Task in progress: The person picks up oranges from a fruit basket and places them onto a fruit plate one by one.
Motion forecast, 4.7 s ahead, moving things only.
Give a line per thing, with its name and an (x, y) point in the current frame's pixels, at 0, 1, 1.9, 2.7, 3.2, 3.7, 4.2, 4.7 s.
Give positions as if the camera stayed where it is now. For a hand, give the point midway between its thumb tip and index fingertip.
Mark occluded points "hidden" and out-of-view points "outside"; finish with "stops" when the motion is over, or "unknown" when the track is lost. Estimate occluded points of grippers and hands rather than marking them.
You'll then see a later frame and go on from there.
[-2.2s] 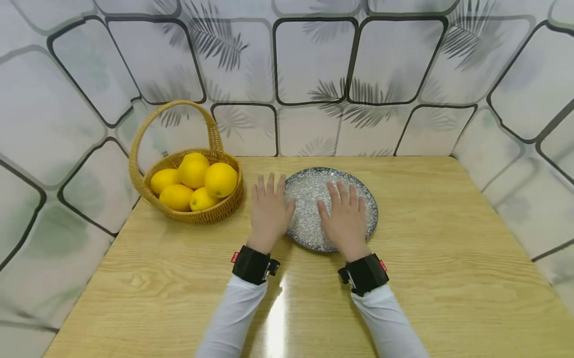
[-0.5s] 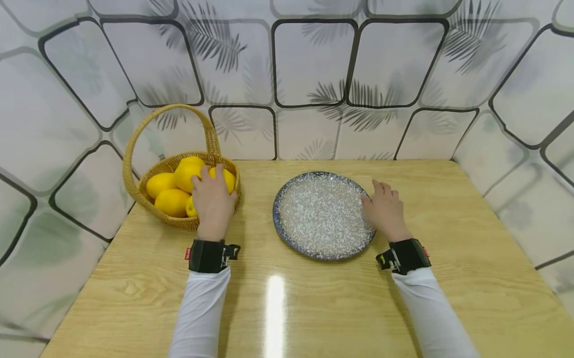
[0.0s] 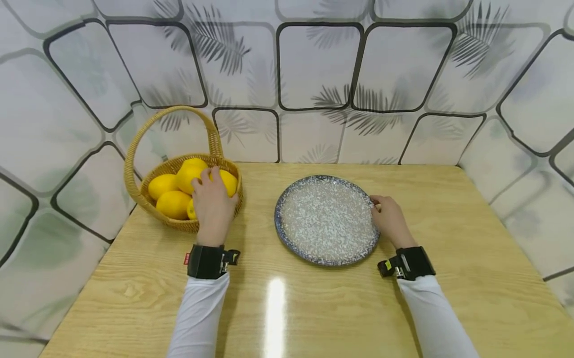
yellow citrus fruit: (222, 185) (232, 180) (299, 189) (300, 187) (307, 189) stops
left hand: (228, 181) (240, 178) (305, 190) (304, 187) (309, 188) (306, 187) stops
right hand: (371, 201) (370, 205) (359, 207) stops

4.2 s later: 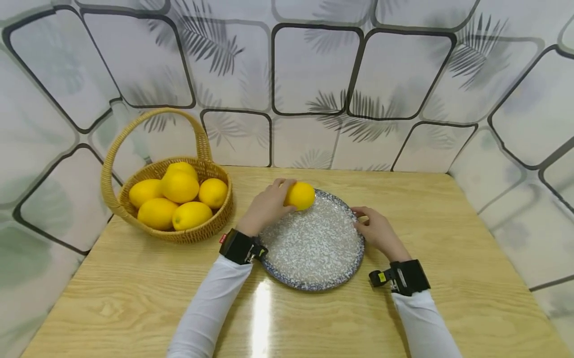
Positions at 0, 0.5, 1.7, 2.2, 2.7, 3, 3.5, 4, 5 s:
yellow citrus fruit: (180, 187) (180, 187) (180, 187) (181, 186) (182, 186) (181, 185) (186, 180) (202, 169) (308, 190)
left hand: (297, 195) (295, 194) (191, 171) (191, 179) (189, 180) (190, 181) (192, 176) (207, 165) (314, 189)

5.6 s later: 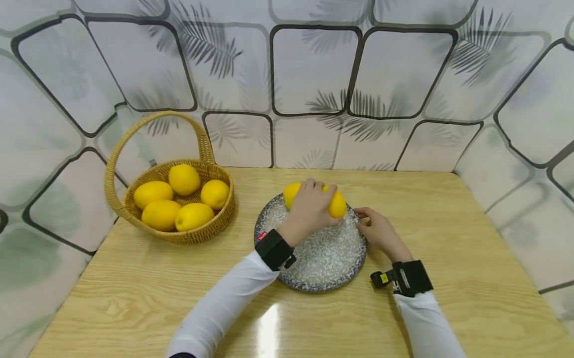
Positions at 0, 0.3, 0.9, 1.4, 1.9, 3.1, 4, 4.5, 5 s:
left hand: (338, 203) (338, 208) (336, 205) (335, 205) (325, 195) (219, 184) (216, 190) (215, 188) (213, 182)

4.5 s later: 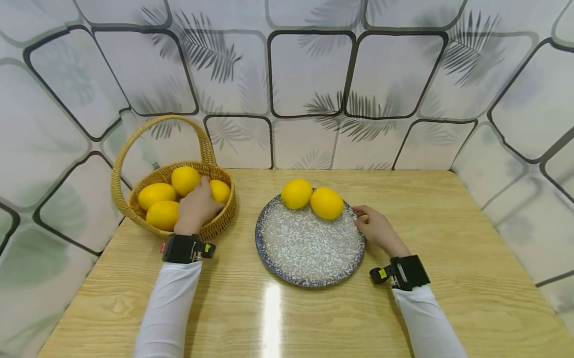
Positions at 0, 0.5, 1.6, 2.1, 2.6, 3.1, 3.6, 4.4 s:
yellow citrus fruit: (216, 193) (214, 184) (256, 189) (271, 202) (274, 208) stops
left hand: (217, 189) (214, 183) (256, 189) (271, 202) (275, 207) stops

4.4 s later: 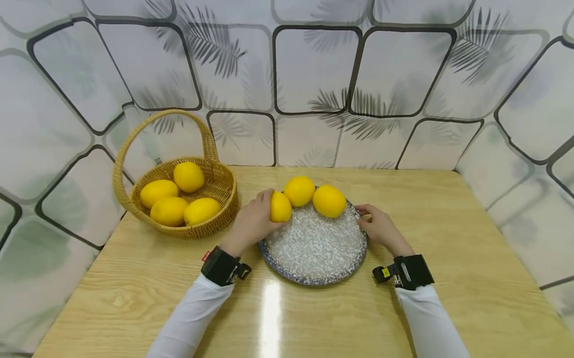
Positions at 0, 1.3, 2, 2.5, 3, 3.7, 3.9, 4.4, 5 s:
yellow citrus fruit: (202, 211) (202, 211) (205, 207) (208, 196) (219, 189) (261, 207) (273, 215) (291, 224) (315, 231)
left hand: (279, 206) (212, 204) (214, 200) (218, 192) (229, 187) (269, 207) (279, 217) (299, 226) (324, 236)

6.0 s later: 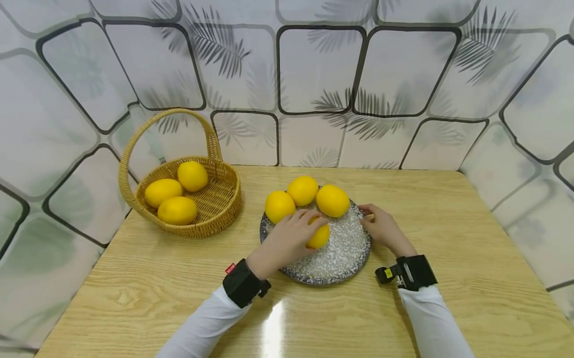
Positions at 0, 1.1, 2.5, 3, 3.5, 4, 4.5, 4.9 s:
yellow citrus fruit: (313, 233) (314, 239) (311, 251) stops
left hand: (323, 237) (324, 239) (256, 180) (233, 177) (210, 184) (200, 196) (197, 205) (200, 206)

